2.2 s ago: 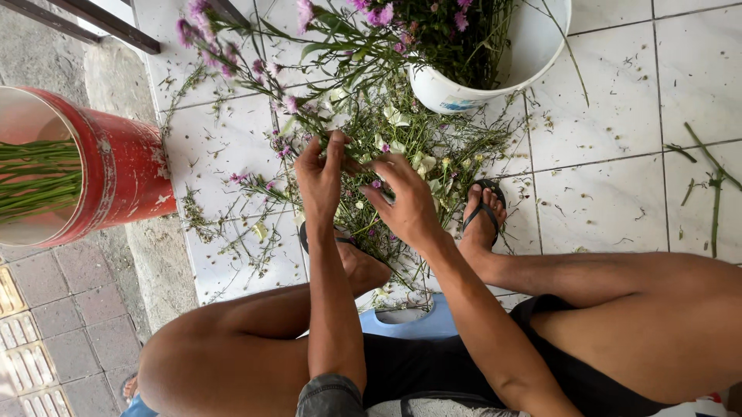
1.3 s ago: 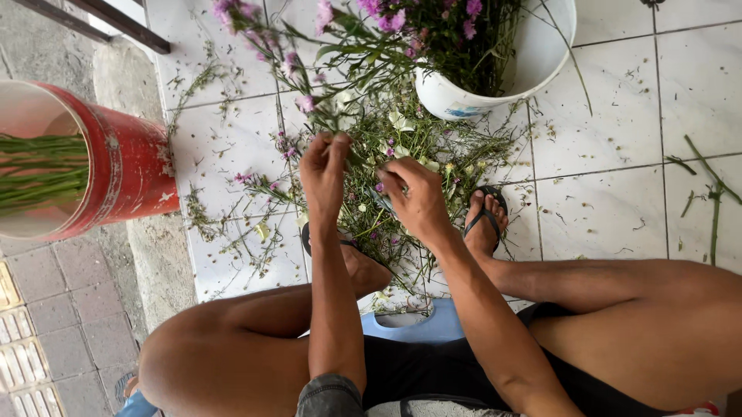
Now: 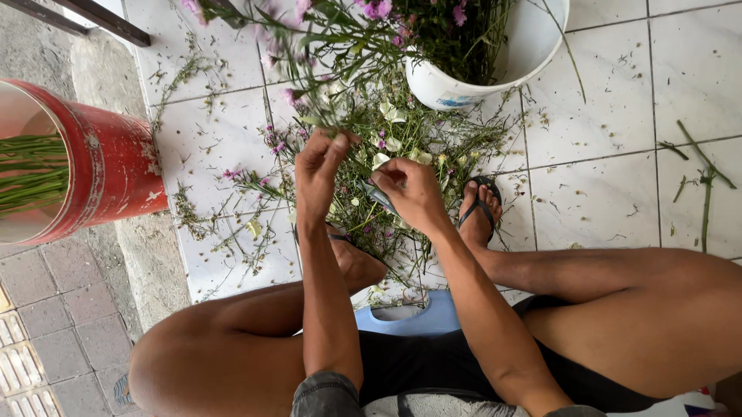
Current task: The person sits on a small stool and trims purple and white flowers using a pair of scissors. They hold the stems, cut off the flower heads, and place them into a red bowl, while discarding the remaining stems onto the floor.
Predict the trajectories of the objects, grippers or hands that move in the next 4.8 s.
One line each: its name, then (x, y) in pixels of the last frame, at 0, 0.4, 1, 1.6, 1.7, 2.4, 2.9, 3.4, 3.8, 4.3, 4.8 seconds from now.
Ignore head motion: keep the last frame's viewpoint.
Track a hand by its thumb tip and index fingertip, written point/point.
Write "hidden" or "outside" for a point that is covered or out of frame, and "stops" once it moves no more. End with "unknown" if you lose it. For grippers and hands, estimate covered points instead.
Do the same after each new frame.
small purple flower sprig: (307, 93) (339, 105) (301, 112) (301, 125) (307, 127) (271, 128) (251, 131) (240, 134) (255, 130) (279, 134) (297, 143)
left hand: (340, 141)/(351, 152) (362, 151)/(362, 169) (333, 136)/(341, 144) (343, 144)/(350, 145) (348, 145)/(355, 145) (310, 136)/(326, 136) (288, 134)/(304, 130) (273, 132)/(289, 127) (288, 135)/(303, 132) (313, 148)/(332, 146) (345, 151)/(354, 146)
right hand: (380, 181)/(379, 179) (369, 144)/(371, 133) (397, 173)/(398, 176) (365, 174)/(369, 161) (362, 170)/(363, 161) (383, 172)/(385, 158) (403, 174)/(402, 170) (388, 198)/(387, 191) (400, 188)/(399, 189) (370, 171)/(363, 165) (363, 171)/(362, 155)

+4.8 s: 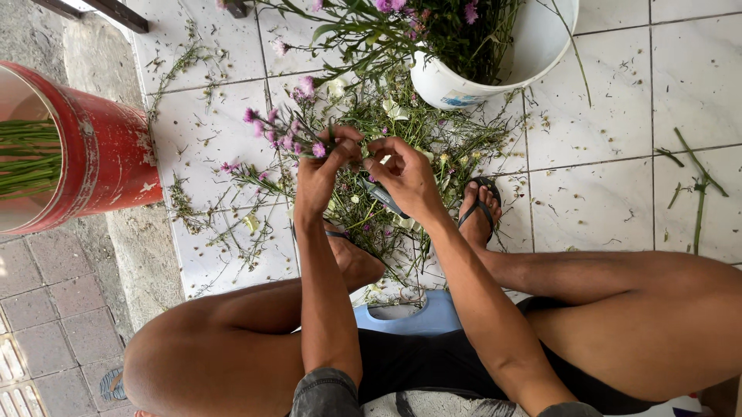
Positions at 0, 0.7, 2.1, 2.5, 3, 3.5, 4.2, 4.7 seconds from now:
small purple flower sprig: (301, 134) (300, 128) (292, 130) (349, 129) (388, 141) (323, 125) (340, 115) (243, 115)
left hand: (350, 144)/(359, 139) (369, 144)/(370, 146) (345, 134)/(362, 139) (393, 169)/(387, 179) (394, 162)/(392, 170) (379, 137)/(388, 137) (379, 144)/(377, 158) (281, 141)/(285, 149)
right hand: (366, 165)/(366, 149) (365, 164)/(368, 160) (411, 147)/(413, 146) (385, 110)/(377, 92) (382, 114)/(398, 115) (418, 152)/(417, 143) (396, 154)/(396, 146) (413, 166)/(413, 159)

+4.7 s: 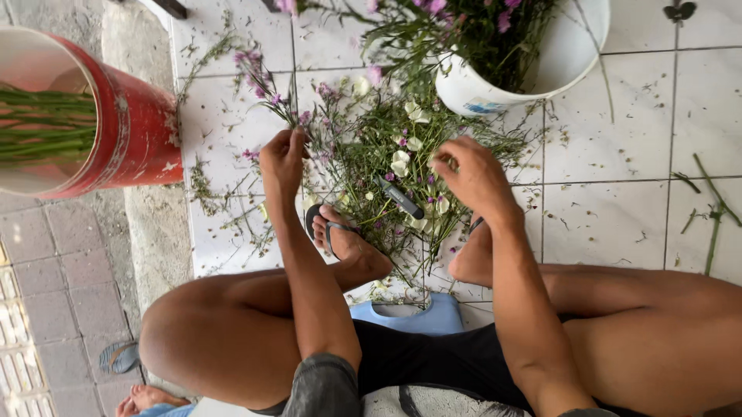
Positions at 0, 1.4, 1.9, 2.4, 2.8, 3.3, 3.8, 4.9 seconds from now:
small purple flower sprig: (276, 102) (283, 128) (286, 118) stops
long-stemmed purple flower bunch: hidden outside outside outside outside outside outside (256, 99)
left hand: (307, 131)/(309, 140) (321, 166)/(308, 165) (368, 140)/(358, 132) (367, 147)/(362, 139) (369, 144)/(361, 137) (517, 115)/(508, 86) outside (348, 129)/(352, 133)
right hand: (433, 166)/(433, 159) (468, 67)/(463, 61) (462, 92)/(460, 64) (500, 39)/(498, 21) (585, 10)/(583, 11) (587, 2)/outside (573, 67)/(573, 46) (380, 162)/(375, 148)

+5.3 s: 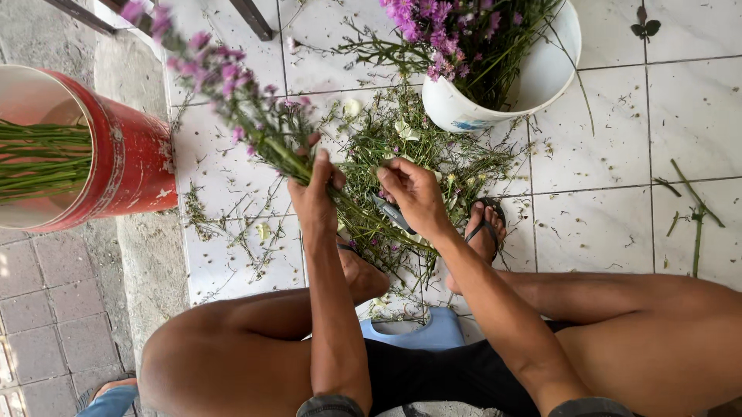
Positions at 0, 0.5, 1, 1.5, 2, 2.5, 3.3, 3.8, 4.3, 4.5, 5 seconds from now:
long-stemmed purple flower bunch: (264, 130) (294, 126) (237, 136) (196, 163) (215, 133) (219, 149) (270, 129) (254, 136) (242, 157) (233, 152) (275, 139)
left hand: (323, 156)/(321, 144) (345, 154)/(352, 164) (299, 149)/(308, 160) (259, 162)/(266, 170) (261, 154)/(215, 163) (299, 152)/(298, 152) (345, 151)/(353, 162) (324, 147)/(333, 157) (274, 155)/(295, 154) (284, 154)/(303, 152) (319, 151)/(344, 152)
right hand: (383, 180)/(376, 177) (373, 199)/(372, 202) (373, 219)/(372, 200) (410, 217)/(411, 216) (369, 211)/(361, 204) (355, 212)/(352, 200) (365, 195)/(363, 199) (356, 208)/(354, 194) (391, 204)/(389, 202) (406, 187)/(404, 167) (384, 195)/(382, 195)

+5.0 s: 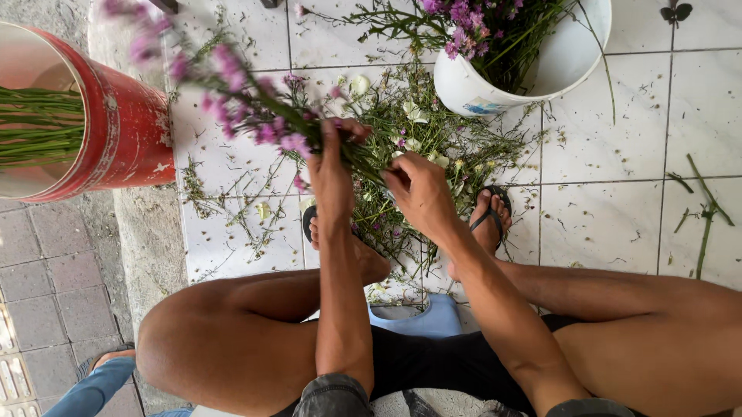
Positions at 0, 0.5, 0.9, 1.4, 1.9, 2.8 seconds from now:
long-stemmed purple flower bunch: (278, 114) (301, 109) (271, 122) (249, 123) (274, 123) (282, 112)
left hand: (324, 129)/(351, 131) (346, 134)/(368, 141) (313, 130)/(335, 138) (291, 130)/(315, 137) (313, 134)/(335, 143) (334, 140)/(358, 147)
right hand: (389, 178)/(388, 178) (388, 171)/(380, 167) (418, 159)/(397, 168) (411, 173)/(402, 181) (402, 203)/(397, 201) (410, 165)/(408, 152)

